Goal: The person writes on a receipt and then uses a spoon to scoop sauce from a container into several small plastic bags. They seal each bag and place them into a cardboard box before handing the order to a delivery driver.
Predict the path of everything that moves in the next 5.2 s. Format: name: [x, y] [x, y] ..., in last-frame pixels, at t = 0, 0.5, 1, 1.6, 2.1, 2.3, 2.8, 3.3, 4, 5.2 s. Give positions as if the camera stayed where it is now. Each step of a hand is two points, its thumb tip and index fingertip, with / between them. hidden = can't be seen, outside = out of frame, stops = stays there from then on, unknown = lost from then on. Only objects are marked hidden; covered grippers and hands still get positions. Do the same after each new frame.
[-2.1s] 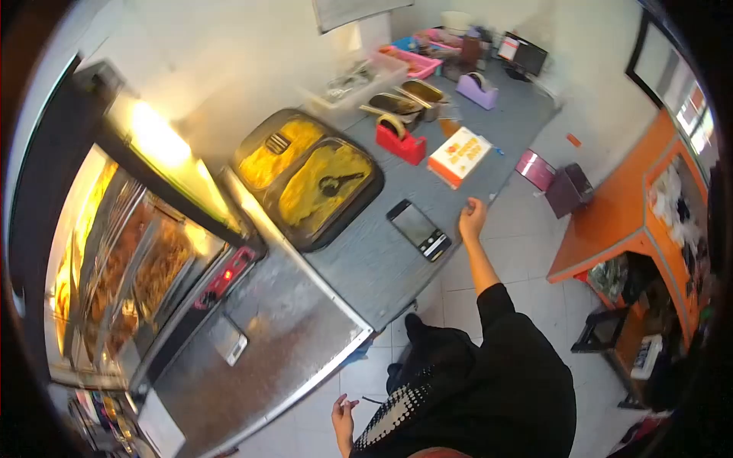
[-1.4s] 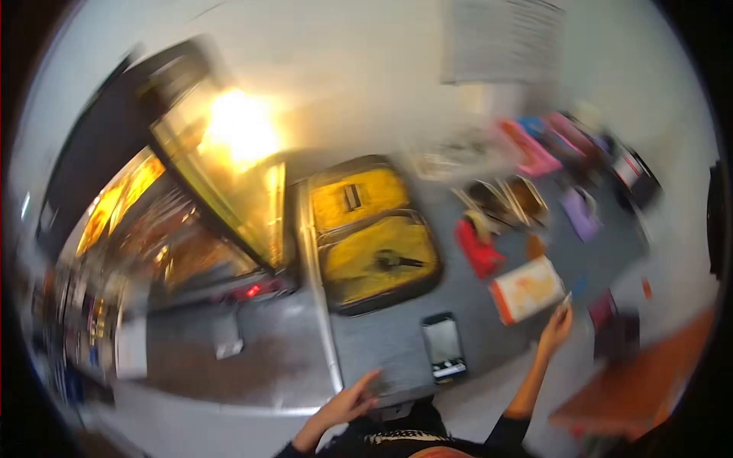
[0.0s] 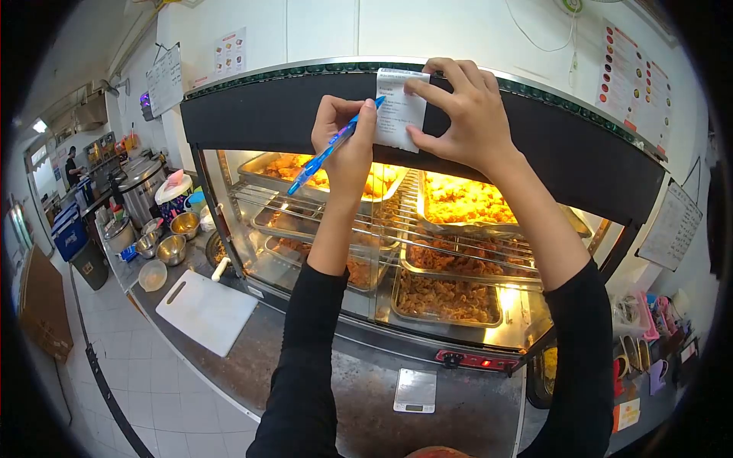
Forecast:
light blue patterned pen: [333, 148] [333, 160] [342, 165] [313, 319] outside hidden hidden hidden hidden hidden
left hand: [369, 103]/[362, 112] [369, 114]/[357, 128] [371, 114]/[364, 129] [341, 287]/[333, 281] outside unknown

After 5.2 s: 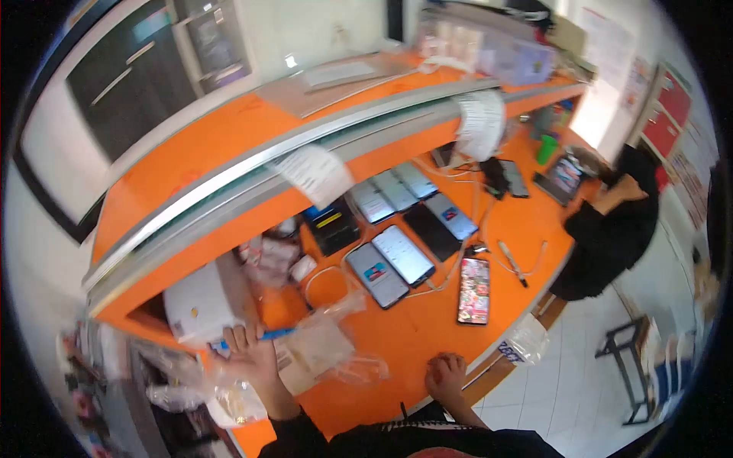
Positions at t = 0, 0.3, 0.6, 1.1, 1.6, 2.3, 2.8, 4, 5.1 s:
light blue patterned pen: [254, 338] [240, 309] [278, 290] [325, 266] [325, 266] [325, 266] [325, 266] hidden hidden
dark blue pen: hidden hidden hidden hidden [300, 250] [269, 327] [312, 277] outside hidden
left hand: [202, 347]/[234, 350] [204, 318]/[229, 306] [298, 269]/[296, 260] [305, 244]/[303, 240] [302, 246]/[301, 238] [256, 339]/[258, 325] [314, 292]/[301, 270] unknown
right hand: [430, 371]/[433, 363] [429, 375]/[429, 369] [429, 378]/[430, 374] [426, 378]/[428, 374] [429, 377]/[430, 372] [433, 367]/[433, 364] [414, 379]/[414, 376] outside unknown

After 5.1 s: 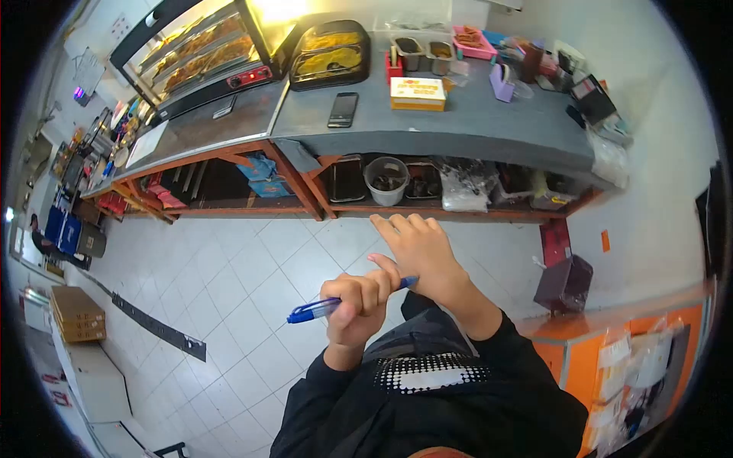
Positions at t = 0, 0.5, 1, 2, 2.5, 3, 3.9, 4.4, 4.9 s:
dark blue pen: [349, 300] [319, 116] [211, 136] [144, 39] [146, 39] [150, 82] [284, 89] [384, 97] [384, 97]
left hand: [337, 303]/[349, 319] [295, 110]/[322, 108] [220, 119]/[217, 121] [147, 25]/[146, 26] [149, 26]/[148, 29] [155, 69]/[152, 72] [270, 96]/[274, 85] [303, 120]/[309, 117] [313, 106]/[320, 111]
right hand: [379, 257]/[383, 218] [366, 126]/[369, 109] [268, 59]/[274, 58] [157, 18]/[152, 15] [157, 19]/[152, 16] [158, 17]/[151, 13] [277, 86]/[274, 82] [346, 103]/[362, 95] [311, 119]/[341, 111]

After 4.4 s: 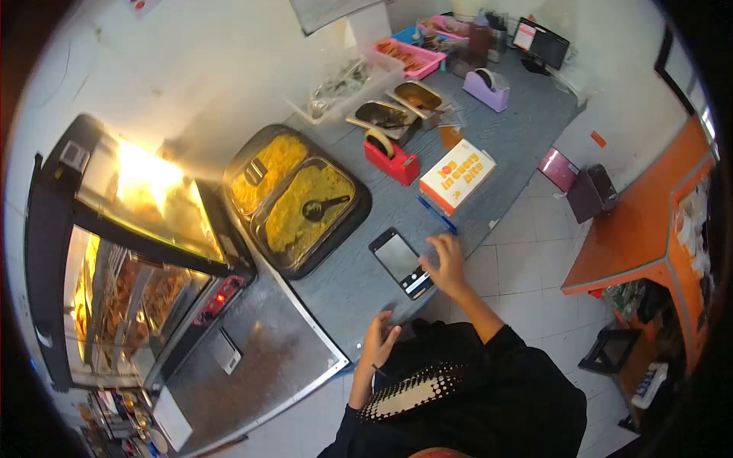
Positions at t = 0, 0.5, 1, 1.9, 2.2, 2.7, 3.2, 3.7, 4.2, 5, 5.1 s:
black smartphone: [402, 262] [391, 277] [390, 313] [516, 316] [539, 229] [515, 142] [516, 128] stops
small clear plastic bag: hidden hidden hidden hidden hidden [449, 112] [463, 117] [497, 129] [499, 122] [503, 110] [502, 107]
left hand: [398, 327]/[391, 314] [381, 298]/[388, 292] [377, 323]/[381, 309] [520, 323]/[508, 310] [538, 212]/[530, 193] [462, 118]/[456, 111] [473, 119]/[469, 116] [484, 134]/[481, 135] [503, 129]/[493, 126] [504, 116]/[498, 105] [503, 112]/[494, 104]
right hand: [421, 263]/[431, 236] [399, 315]/[421, 274] [412, 372]/[434, 340] [538, 314]/[523, 311] [556, 218]/[544, 221] [521, 135]/[522, 130] [491, 113]/[486, 105] [500, 129]/[494, 120] [505, 118]/[500, 117] [509, 115]/[495, 93] [507, 115]/[492, 98]

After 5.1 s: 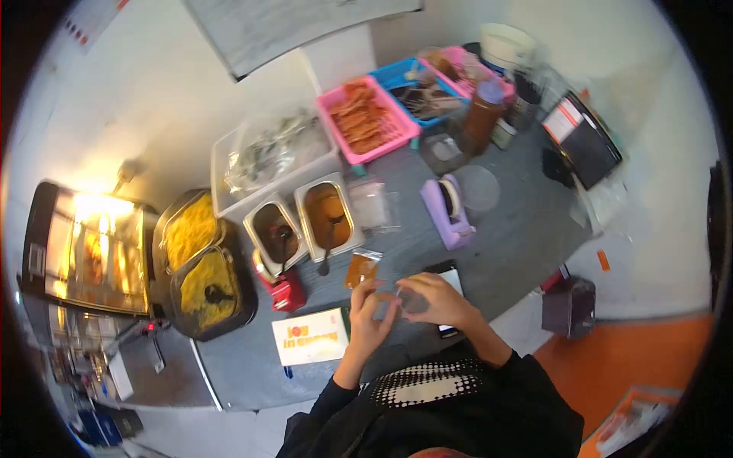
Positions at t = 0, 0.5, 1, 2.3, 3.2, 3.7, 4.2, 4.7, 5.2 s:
black sauce spoon: [329, 243] [309, 231] [318, 231] [295, 237] [321, 242] hidden hidden hidden hidden
small clear plastic bag: [407, 301] [388, 262] [391, 242] [318, 199] [338, 188] [220, 432] outside outside [151, 457]
left hand: [402, 310]/[393, 297] [296, 233]/[302, 234] [301, 248]/[303, 241] [289, 274]/[289, 265] [310, 258]/[269, 260] [219, 441]/[198, 437] outside outside outside
right hand: [408, 314]/[401, 281] [383, 280]/[382, 242] [390, 256]/[387, 228] [314, 212]/[312, 188] [323, 203]/[322, 164] [231, 434]/[210, 415] outside outside [149, 452]/[149, 450]

